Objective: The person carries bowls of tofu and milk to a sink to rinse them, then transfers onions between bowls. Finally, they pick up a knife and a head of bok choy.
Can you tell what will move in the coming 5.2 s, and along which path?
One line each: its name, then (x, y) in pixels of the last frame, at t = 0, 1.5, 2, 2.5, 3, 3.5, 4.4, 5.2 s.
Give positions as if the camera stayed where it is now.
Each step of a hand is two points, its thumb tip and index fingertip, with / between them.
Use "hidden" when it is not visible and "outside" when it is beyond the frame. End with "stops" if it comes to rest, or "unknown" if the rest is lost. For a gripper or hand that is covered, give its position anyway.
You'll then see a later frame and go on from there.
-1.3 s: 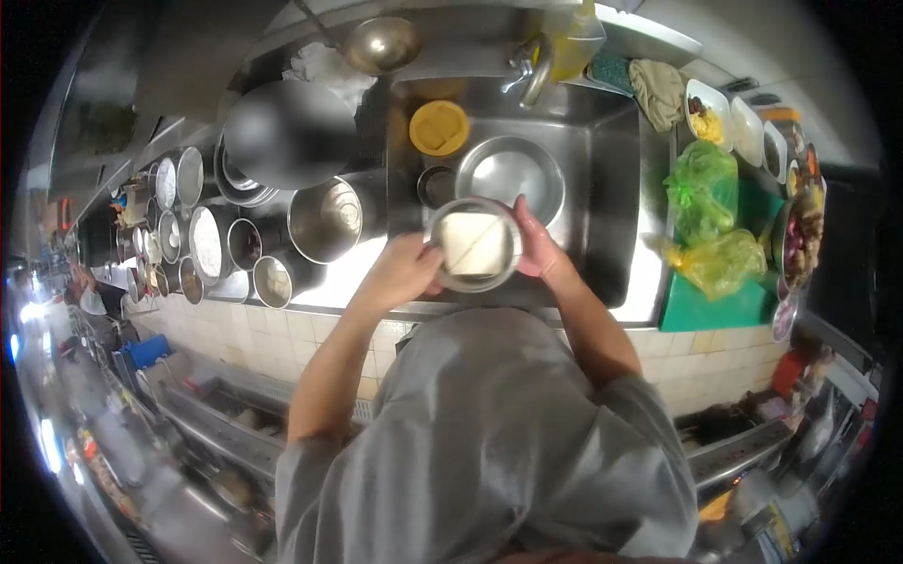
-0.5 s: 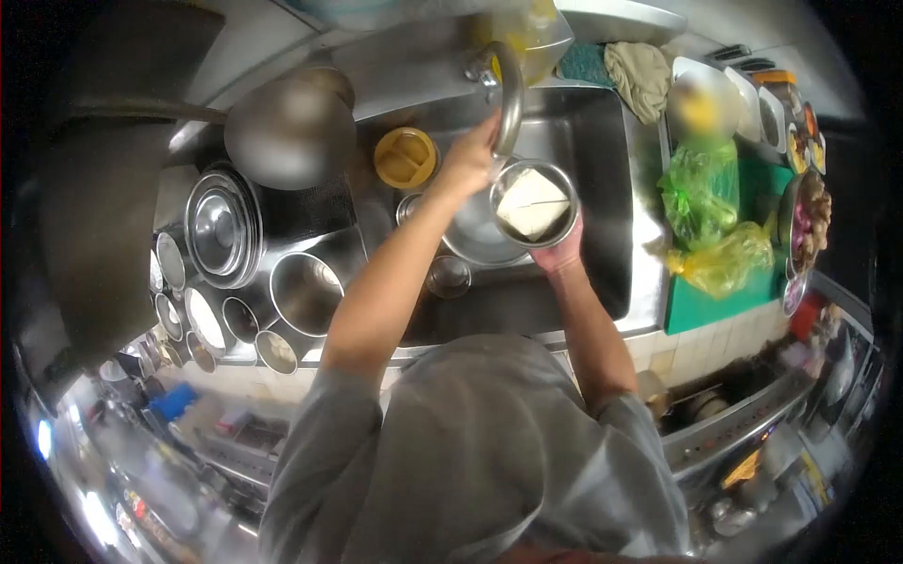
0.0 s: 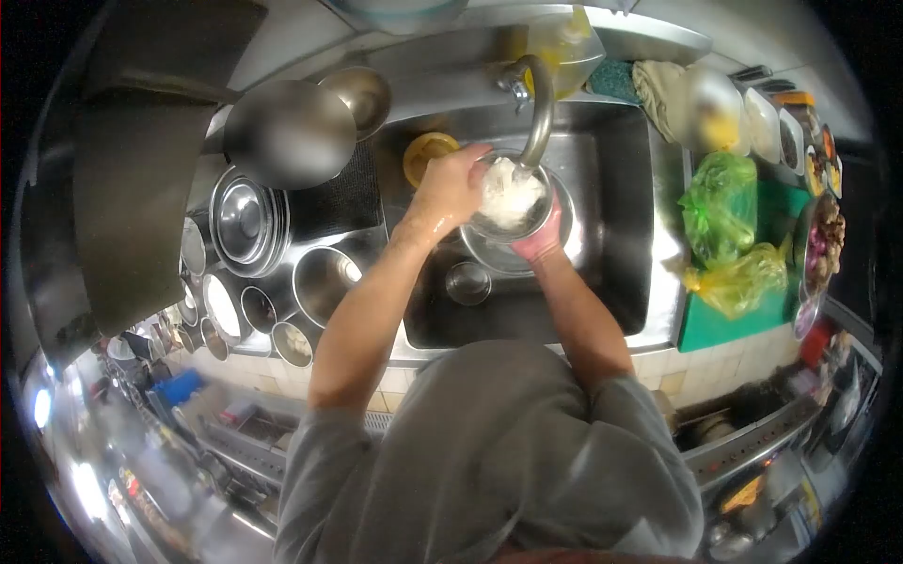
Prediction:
steel cup of tofu slabs: (511, 195) (645, 171) (524, 206) (494, 199) (505, 216) (521, 231) (512, 299) (120, 430)
curved steel faucet: (542, 107) (542, 107) (542, 107) (542, 107) (542, 107) (532, 106) (515, 110) (515, 110)
left hand: (482, 165)/(485, 144) (604, 158)/(634, 153) (540, 165)/(557, 151) (476, 168)/(489, 152) (514, 196)/(517, 185) (523, 99)/(514, 109) (490, 358)/(483, 338) (136, 443)/(130, 439)
right hand: (549, 173)/(505, 163) (657, 168)/(681, 138) (557, 183)/(510, 162) (531, 175)/(486, 166) (536, 185)/(490, 176) (559, 205)/(515, 201) (556, 278)/(514, 252) (441, 284)/(430, 290)

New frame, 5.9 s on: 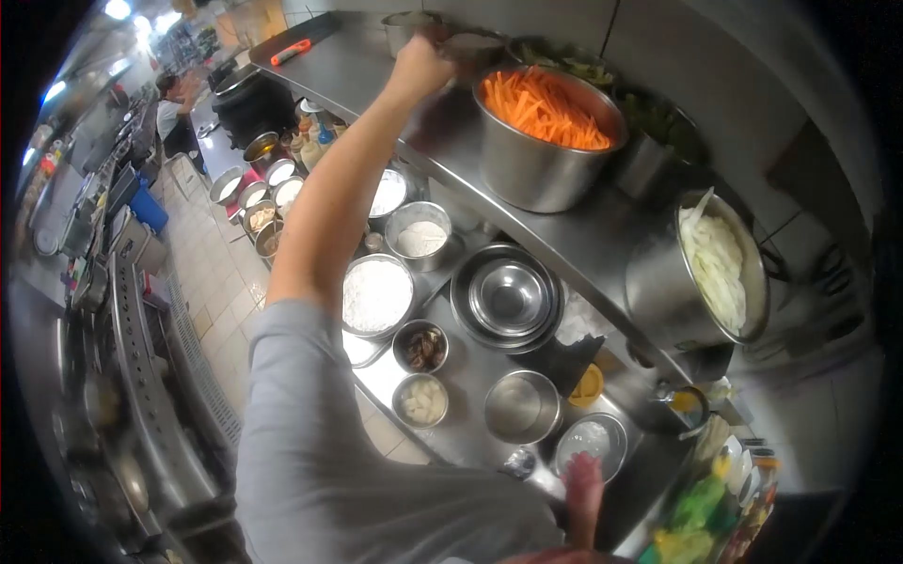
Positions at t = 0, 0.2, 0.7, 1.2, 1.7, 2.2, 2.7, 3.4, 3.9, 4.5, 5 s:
steel bowl of tofu cubes: (420, 400) (420, 400) (420, 400) (419, 432) (617, 484) (686, 484) (684, 471) (690, 474) (707, 473) (682, 470) (654, 469)
curved steel faucet: (692, 412) (692, 412) (692, 412) (692, 412) (692, 412) (692, 412) (692, 412) (692, 412) (692, 412) (692, 412) (669, 405)
left hand: (467, 60)/(442, 36) (412, 63)/(397, 37) (414, 435)/(396, 411) (413, 461)/(412, 454) (607, 512)/(616, 504) (688, 493)/(703, 483) (690, 482)/(689, 475) (697, 466)/(697, 471) (708, 460)/(711, 463) (695, 477)/(690, 470) (647, 420)/(662, 401)
right hand: (600, 460)/(582, 454) (590, 465)/(581, 455) (598, 463)/(582, 458) (607, 482)/(593, 476) (655, 479)/(625, 467) (691, 489)/(690, 472) (697, 484)/(694, 467) (708, 477)/(698, 469) (724, 467)/(723, 469) (697, 482)/(691, 463) (669, 477)/(662, 457)

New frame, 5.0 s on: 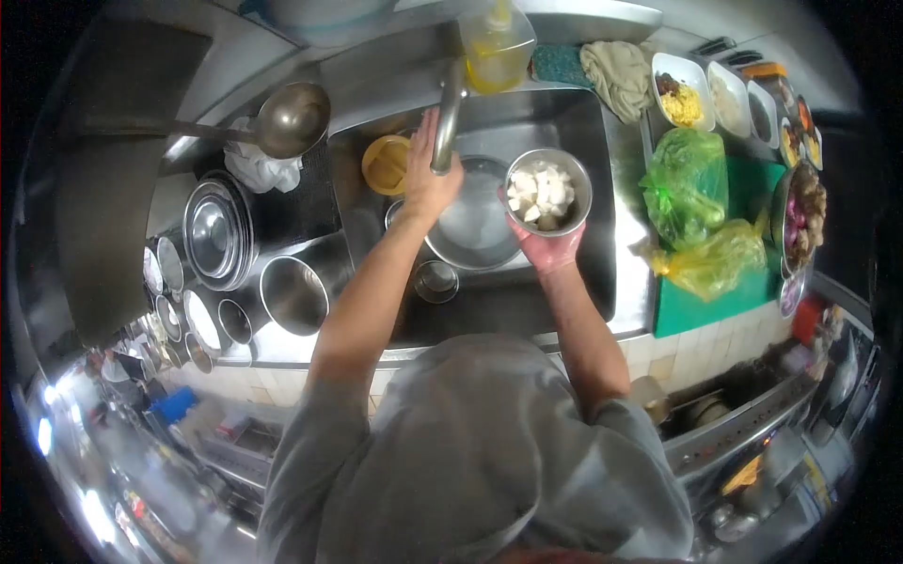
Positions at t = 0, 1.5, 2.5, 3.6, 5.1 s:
steel bowl of tofu cubes: (546, 193) (500, 180) (524, 175) (642, 142) (502, 182)
curved steel faucet: (450, 110) (490, 101) stops
left hand: (449, 153)/(442, 114) (516, 191)/(511, 163) (543, 177)/(527, 162) (633, 116)/(654, 121) (472, 160)/(478, 148)
right hand: (579, 190)/(541, 169) (540, 168)/(492, 155) (566, 168)/(524, 153) (670, 136)/(667, 129) (532, 176)/(493, 163)

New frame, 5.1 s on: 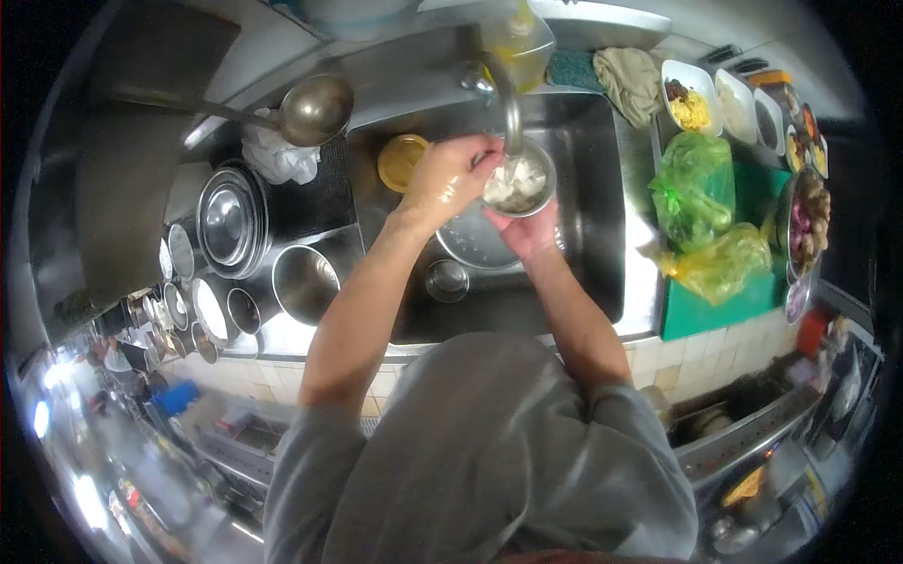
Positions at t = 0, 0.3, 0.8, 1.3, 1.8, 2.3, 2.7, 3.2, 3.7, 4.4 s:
steel bowl of tofu cubes: (516, 179) (512, 188) (534, 234) (557, 260) (459, 320) (232, 468) (155, 453) (77, 363) (58, 280) hidden
curved steel faucet: (508, 99) (508, 99) (514, 101) (480, 86) stops
left hand: (489, 155)/(495, 144) (528, 180)/(530, 172) (485, 90)/(487, 102) (503, 213)/(489, 178) (447, 377)/(437, 369) (261, 488)/(247, 481) (178, 468)/(169, 464) (84, 373)/(81, 365) (60, 285)/(57, 282) (45, 293)/(40, 295)
right hand: (545, 175)/(507, 161) (545, 176)/(504, 167) (569, 217)/(532, 210) (587, 248)/(554, 237) (496, 284)/(449, 283) (388, 352)/(376, 353) (323, 400)/(323, 395) (323, 352)/(323, 348) (305, 346)/(309, 341) (361, 403)/(360, 395)

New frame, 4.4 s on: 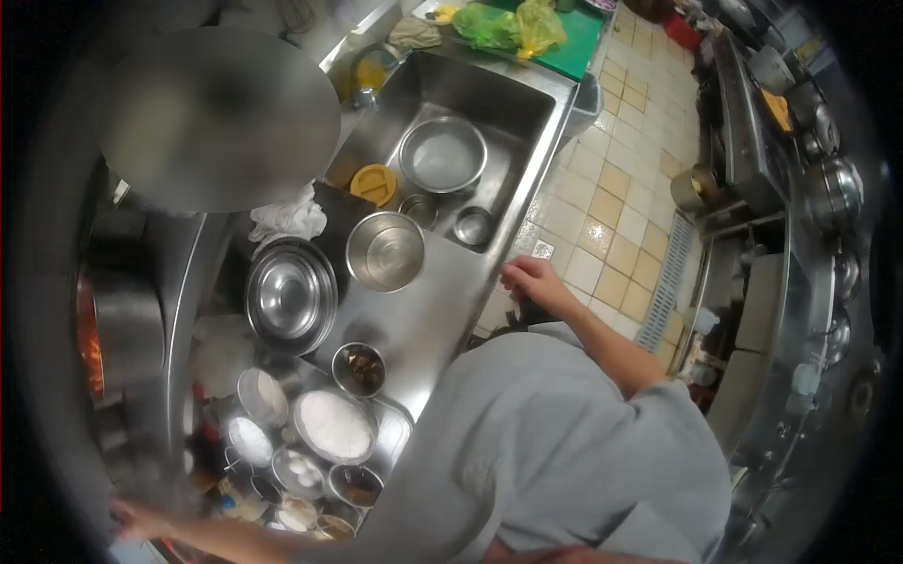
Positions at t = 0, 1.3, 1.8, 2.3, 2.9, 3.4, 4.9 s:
left hand: (111, 497)/(106, 504) (489, 40)/(483, 39) (533, 13)/(530, 10) outside outside outside (619, 34)/(610, 34)
right hand: (507, 268)/(502, 275) (666, 163)/(658, 167) (665, 124)/(658, 127) (669, 110)/(663, 112) (649, 76)/(643, 80) (630, 35)/(625, 43) (612, 6)/(609, 10)

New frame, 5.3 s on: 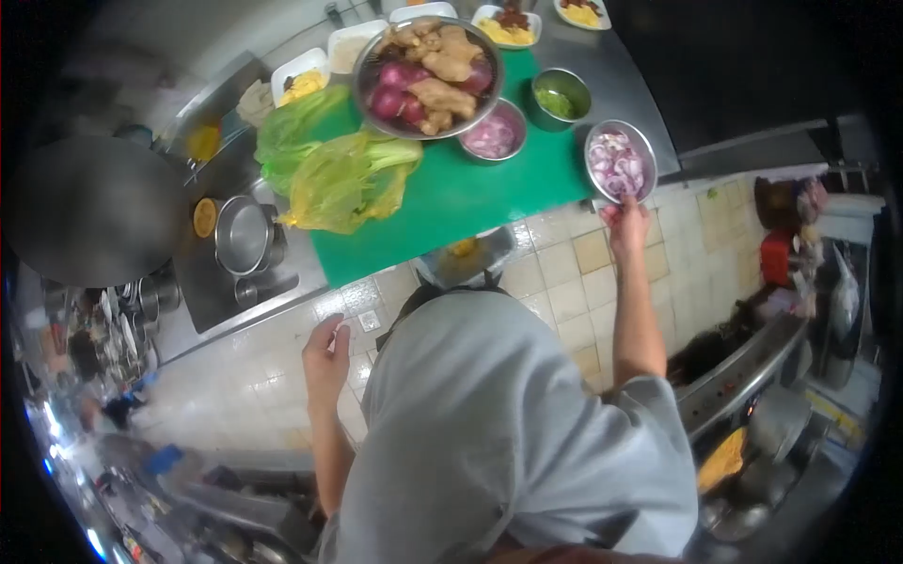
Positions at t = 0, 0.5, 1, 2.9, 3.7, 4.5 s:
steel bowl of red onion chunks: (619, 162) (614, 145) stops
small steel cup of chopped onion: (492, 131) (492, 131) (492, 131) (488, 176) (501, 175) (484, 172)
empty shallow steel bowl: hidden hidden (96, 328) (126, 265) stops
left hand: (344, 329)/(340, 318) (344, 355)/(337, 345) (263, 386)/(255, 377) (129, 282)/(129, 283) (124, 275)/(125, 272) (127, 275)/(126, 275)
right hand: (624, 193)/(620, 195) (622, 187)/(607, 184) (540, 152)/(533, 149) (501, 210)/(517, 209) (513, 208)/(532, 201) (493, 198)/(518, 205)

